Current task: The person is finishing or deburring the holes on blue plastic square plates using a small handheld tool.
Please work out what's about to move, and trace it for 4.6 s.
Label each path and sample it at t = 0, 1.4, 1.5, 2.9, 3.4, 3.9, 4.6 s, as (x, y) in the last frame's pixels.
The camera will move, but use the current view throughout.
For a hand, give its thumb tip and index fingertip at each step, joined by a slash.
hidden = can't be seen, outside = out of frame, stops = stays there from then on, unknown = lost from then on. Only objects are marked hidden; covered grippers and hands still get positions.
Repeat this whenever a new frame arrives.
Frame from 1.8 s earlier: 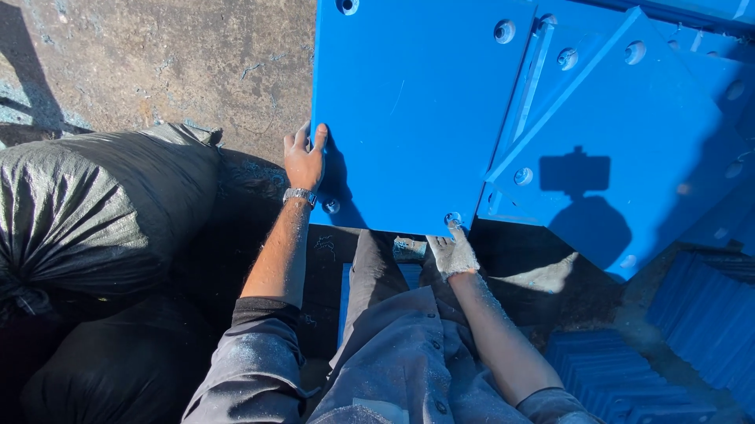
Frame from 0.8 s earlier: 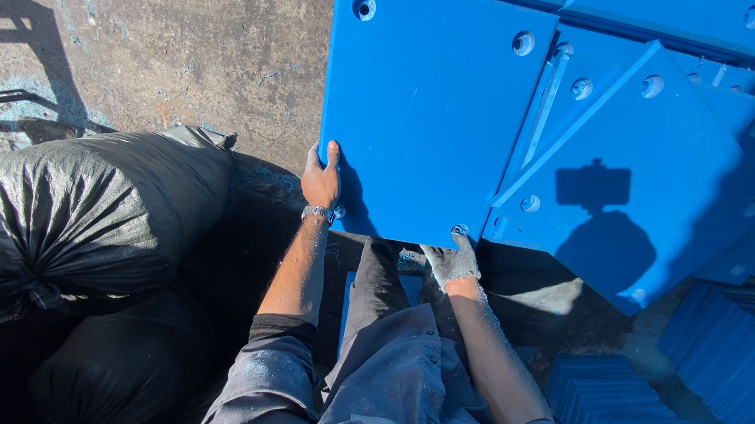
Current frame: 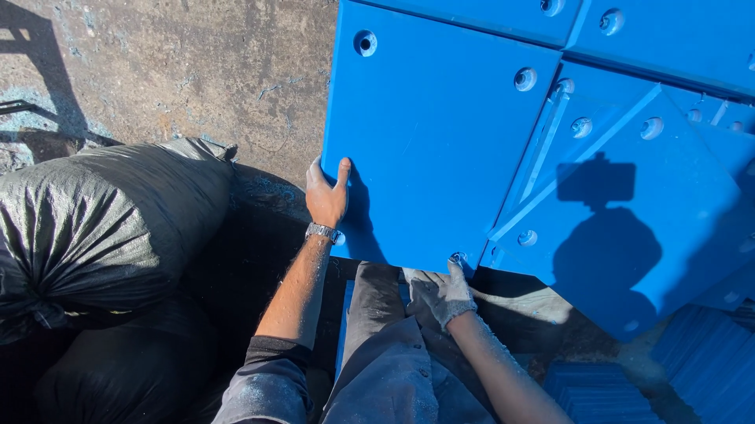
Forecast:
blue square plate with corner holes: (434, 144) (414, 163) stops
small stack of blue square plates: (637, 214) hidden hidden (644, 226) (594, 195) (625, 197) (620, 237)
left hand: (346, 163)/(317, 158) (443, 72)/(424, 35) (446, 72)/(426, 35) (455, 284)/(434, 274) (590, 284)/(541, 284) (617, 282)/(571, 284) (585, 309)/(544, 307)

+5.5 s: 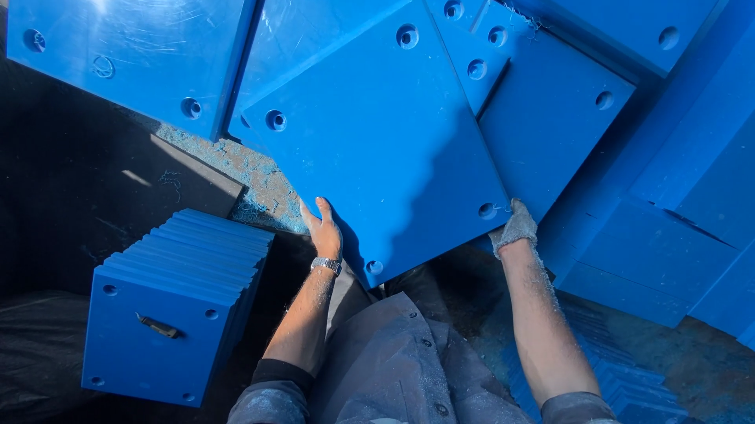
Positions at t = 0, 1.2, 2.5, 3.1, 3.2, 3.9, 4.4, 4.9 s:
small stack of blue square plates: (380, 147) (482, 256) (511, 265) (517, 264) (516, 267) (519, 265) (515, 261) (514, 254)
blue square plate with corner holes: (313, 35) (313, 35) (367, 121) (359, 140) (360, 138) (364, 138) (317, 133) (351, 107)
left hand: (321, 199)/(299, 197) (421, 237)/(393, 237) (401, 251)/(398, 233) (344, 212)/(296, 204) (352, 210)/(296, 203) (357, 218)/(294, 203) (264, 198)/(204, 137) (268, 119)/(238, 53)
right hand: (518, 200)/(513, 203) (536, 314)/(513, 307) (559, 334)/(541, 334) (562, 336)/(543, 332) (561, 336)/(542, 331) (549, 324)/(533, 320) (550, 331)/(536, 325) (543, 328)/(527, 318)

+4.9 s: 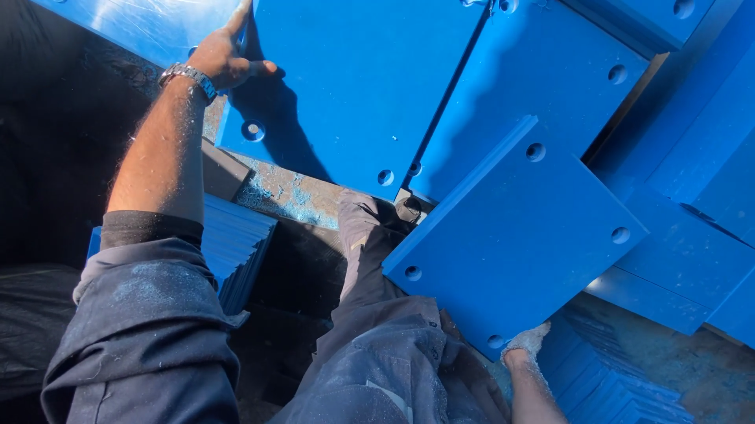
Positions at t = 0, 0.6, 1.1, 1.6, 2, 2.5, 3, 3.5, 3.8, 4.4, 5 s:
small stack of blue square plates: (517, 241) (508, 218) (513, 143) (513, 138) (527, 115) (524, 109) (519, 108) (509, 102) stops
blue square plate with corner holes: (354, 73) (347, 55) stops
left hand: (269, 72)/outside (396, 231)/(369, 224) (405, 207)/(403, 215) (407, 198)/(408, 206) (415, 181)/(416, 192) (410, 173)/(413, 185) (408, 174)/(410, 182) (319, 127)/(315, 151) (325, 123)/(330, 133) (249, 219)/(255, 221) (286, 365)/(292, 362)
right hand: (545, 319)/(529, 311) (534, 294)/(534, 300) (558, 231)/(540, 234) (537, 255)/(514, 242) (550, 235)/(528, 224) (550, 223)/(523, 212) (549, 227)/(524, 225) (476, 246)/(458, 253) (424, 217)/(417, 225) (376, 214)/(374, 227) (239, 287)/(255, 277)

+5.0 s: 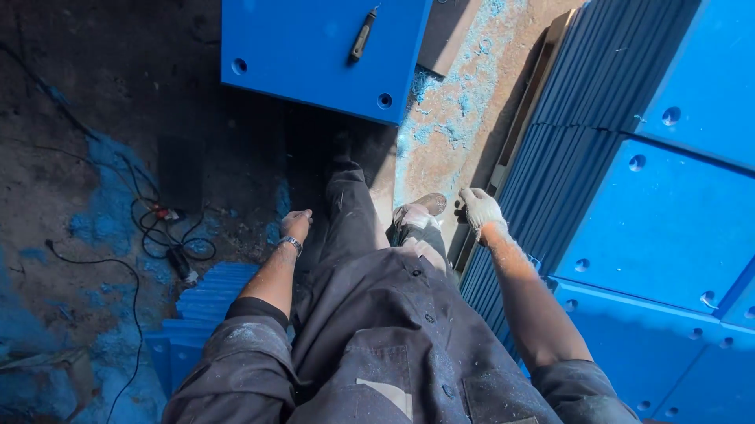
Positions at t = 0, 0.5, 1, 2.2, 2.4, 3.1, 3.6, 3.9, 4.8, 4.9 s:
small handheld deburring tool: (362, 37) (369, 30) (392, 80) (384, 86) (392, 83) outside outside outside outside outside
left hand: (309, 208)/(309, 210) (316, 99)/(298, 49) (320, 87)/(293, 14) (319, 90)/(297, 20) (320, 87)/(297, 16) (318, 86)/(297, 15) (319, 87)/(299, 17) (320, 86)/(301, 15) (311, 74)/(277, 14) (292, 56)/(242, 2)
right hand: (464, 190)/(463, 194) (358, 30)/(382, 36) (384, 79)/(392, 84) (392, 79)/(380, 73) (399, 75)/(389, 72) outside outside outside outside outside

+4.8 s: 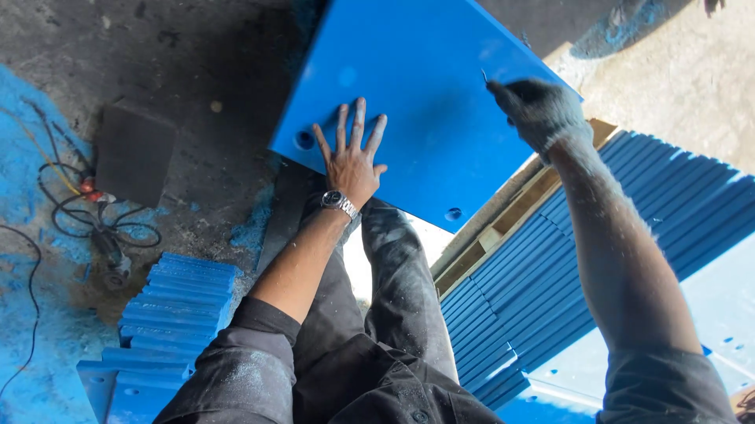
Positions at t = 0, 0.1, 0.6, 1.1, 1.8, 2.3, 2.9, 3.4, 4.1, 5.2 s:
blue square plate with corner holes: (419, 104) (419, 104) (406, 94) (405, 91) (404, 90) (409, 89) (397, 105) (396, 109) (425, 91) (459, 248)
small handheld deburring tool: (495, 90) (456, 48) outside outside outside (350, 103) (305, 137) (289, 144) (428, 216) (536, 359)
left hand: (384, 170)/(380, 109) (372, 147)/(341, 85) (354, 127)/(293, 55) (354, 125)/(294, 54) (355, 123)/(294, 52) (349, 133)/(286, 69) (332, 173)/(265, 133) (331, 170)/(264, 135) (310, 139)/(282, 118) (393, 242)/(387, 226)
right hand: (491, 90)/(498, 94) (456, 54)/(467, 55) outside outside outside (346, 105)/(358, 108) (306, 149)/(327, 143) (294, 150)/(312, 156) (415, 225)/(430, 225) (534, 359)/(532, 358)

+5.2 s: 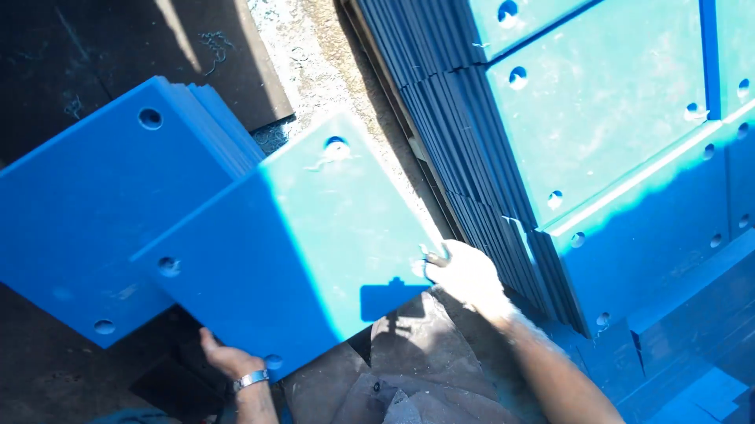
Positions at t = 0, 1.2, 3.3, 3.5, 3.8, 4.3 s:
blue square plate with corner holes: (295, 247) (518, 130) hidden (584, 114) (599, 105) (599, 105)
small handheld deburring tool: (434, 258) (643, 195) (629, 194) stops
left hand: (200, 333)/(214, 313) (499, 166)/(452, 161) unknown
right hand: (418, 267)/(441, 257) (638, 194)/(649, 193) (631, 190)/(635, 190) stops

